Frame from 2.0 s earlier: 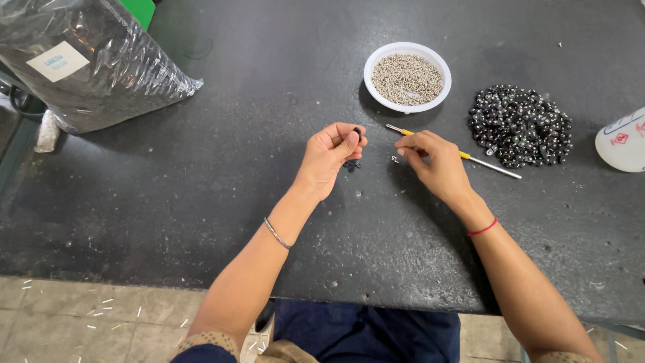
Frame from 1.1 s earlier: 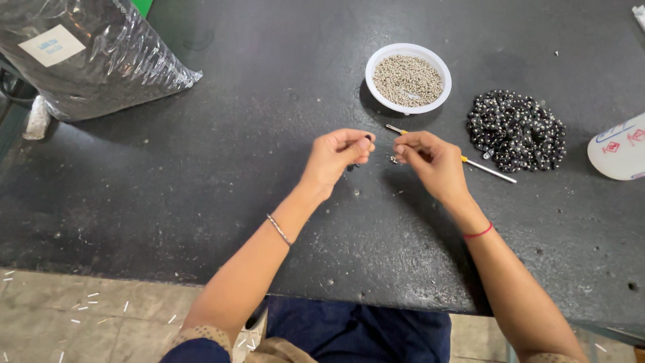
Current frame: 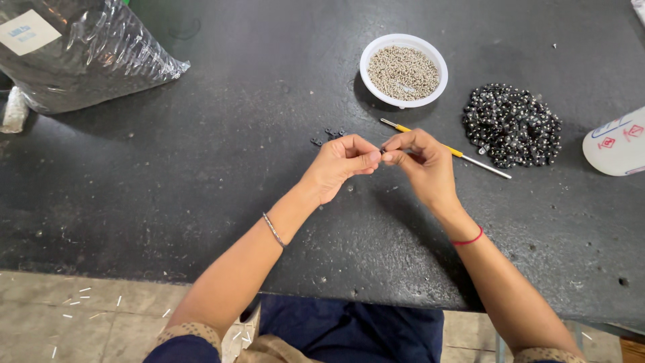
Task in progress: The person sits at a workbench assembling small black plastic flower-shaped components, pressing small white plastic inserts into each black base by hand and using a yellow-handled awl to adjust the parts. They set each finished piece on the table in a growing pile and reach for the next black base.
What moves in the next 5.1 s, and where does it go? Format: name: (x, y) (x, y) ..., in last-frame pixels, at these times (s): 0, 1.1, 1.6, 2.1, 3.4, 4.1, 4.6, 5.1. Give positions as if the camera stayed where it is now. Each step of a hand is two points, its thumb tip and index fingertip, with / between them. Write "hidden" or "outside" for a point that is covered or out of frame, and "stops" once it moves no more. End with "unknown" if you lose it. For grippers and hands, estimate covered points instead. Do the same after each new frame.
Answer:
yellow-handled awl: (445, 148) (445, 148) (445, 148) (445, 148) (435, 148) (420, 157) stops
small black plastic base: (382, 151) (381, 144) (381, 144) (386, 152) (348, 120) (345, 130) (343, 133) (347, 137)
left hand: (374, 155)/(374, 155) (376, 149)/(378, 139) (375, 144)/(377, 142) (378, 157)/(379, 152) (345, 127)/(345, 107) (342, 133)/(344, 123) (342, 135)/(344, 126) (345, 142)/(346, 131)
right hand: (387, 155)/(390, 147) (391, 148)/(387, 146) (390, 148)/(391, 134) (390, 152)/(392, 149) (409, 137)/(411, 130) (384, 151)/(385, 139) (384, 152)/(386, 140) (387, 149)/(391, 146)

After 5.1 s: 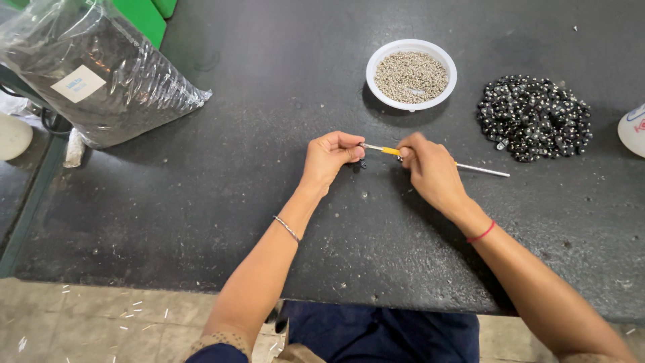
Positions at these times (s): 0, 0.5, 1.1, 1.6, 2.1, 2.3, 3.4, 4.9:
yellow-handled awl: (435, 159) (436, 155) (431, 156) (432, 154) (432, 152) (432, 153) (447, 150) (443, 151)
left hand: (360, 150)/(361, 139) (362, 149)/(363, 138) (360, 146)/(359, 134) (360, 146)/(359, 135) (360, 147)/(359, 136) (359, 146)/(359, 136) (362, 149)/(362, 128) (328, 142)/(331, 131)
right hand: (401, 153)/(405, 150) (403, 152)/(408, 146) (401, 155)/(412, 145) (403, 154)/(413, 146) (406, 152)/(409, 145) (402, 154)/(409, 144) (409, 146)/(409, 125) unknown

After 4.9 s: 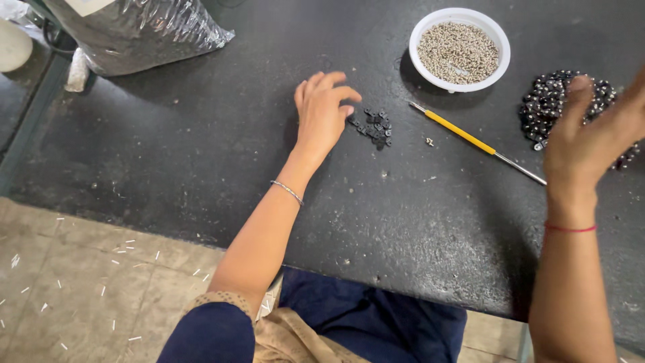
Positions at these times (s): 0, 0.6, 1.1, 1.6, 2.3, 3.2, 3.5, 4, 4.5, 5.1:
small black plastic base: hidden (360, 108) (399, 130) (410, 131) (413, 133) (418, 136) (420, 130) (395, 103) (389, 100) (386, 103)
left hand: (349, 111)/(355, 99) (357, 109)/(351, 102) (397, 134)/(399, 124) (405, 136)/(403, 131) (411, 138)/(408, 135) (412, 141)/(411, 139) (412, 136)/(414, 128) (393, 109)/(401, 104) (387, 106)/(391, 103) (386, 109)/(388, 107)

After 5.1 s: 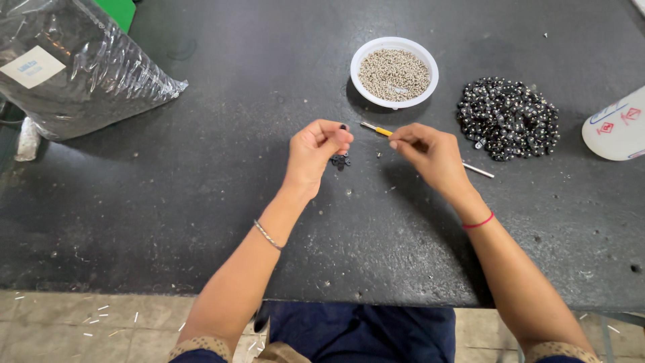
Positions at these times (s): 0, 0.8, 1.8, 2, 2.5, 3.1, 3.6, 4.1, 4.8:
small black plastic base: (344, 128) (377, 150) (381, 158) (381, 159) hidden hidden hidden hidden hidden
small black plastic base: hidden hidden hidden hidden hidden hidden (337, 149) (360, 147) (374, 149)
left hand: (344, 134)/(346, 131) (373, 157)/(371, 152) (378, 165)/(376, 162) (378, 166)/(376, 162) (312, 116)/(312, 110) (332, 152)/(333, 146) (333, 151)/(328, 145) (356, 149)/(357, 140) (367, 153)/(367, 147)
right hand: (397, 146)/(396, 139) (384, 150)/(386, 145) (390, 155)/(384, 154) (388, 155)/(383, 155) (512, 93)/(511, 86) (387, 157)/(384, 148) (387, 156)/(383, 152) (389, 144)/(384, 140) (385, 151)/(385, 146)

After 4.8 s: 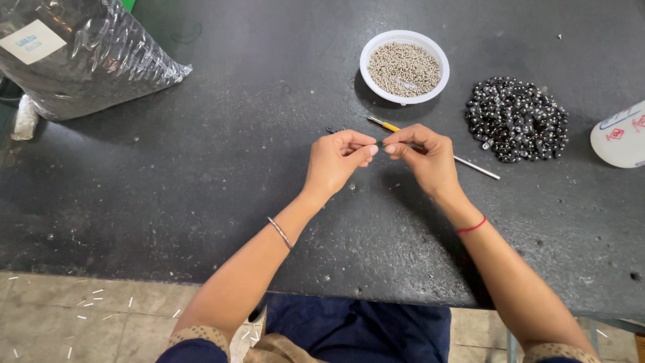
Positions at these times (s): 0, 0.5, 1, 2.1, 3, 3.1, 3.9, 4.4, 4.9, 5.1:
small black plastic base: hidden hidden hidden (301, 92) (316, 105) (322, 109) (369, 134) (372, 137) (375, 142) (376, 141)
pinch of small silvery inserts: hidden hidden hidden hidden (370, 155) (369, 156) (386, 142) stops
left hand: (372, 148)/(372, 142) (376, 152)/(373, 147) (381, 155)/(381, 149) (301, 95)/(298, 93) (317, 107)/(315, 105) (324, 111)/(322, 109) (367, 136)/(368, 133) (369, 139)/(370, 136) (371, 147)/(373, 142) (372, 147)/(372, 142)
right hand: (390, 147)/(390, 142) (386, 149)/(387, 146) (391, 150)/(386, 148) (380, 66)/(372, 55) (379, 157)/(372, 148) (383, 155)/(374, 146) (407, 143)/(402, 135) (405, 150)/(406, 141) (401, 149)/(402, 143) (403, 150)/(402, 144)

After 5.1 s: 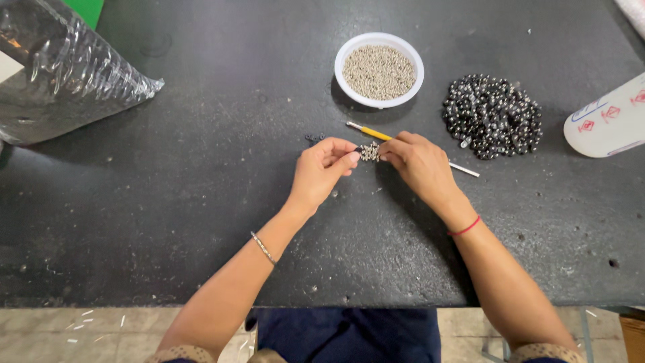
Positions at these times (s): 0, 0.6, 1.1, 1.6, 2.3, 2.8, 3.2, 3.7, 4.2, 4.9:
left hand: (355, 156)/(354, 152) (354, 159)/(357, 152) (357, 161)/(357, 157) (358, 164)/(357, 160) (359, 166)/(360, 159) (297, 120)/(297, 114) (316, 144)/(316, 140) (317, 140)/(315, 141) (334, 143)/(339, 139) (346, 156)/(351, 150)
right hand: (386, 157)/(384, 152) (384, 162)/(380, 156) (377, 158)/(374, 152) (371, 161)/(369, 153) (372, 160)/(367, 154) (488, 105)/(491, 92) (392, 143)/(388, 134) (385, 152)/(382, 146) (383, 157)/(382, 151) (383, 158)/(382, 151)

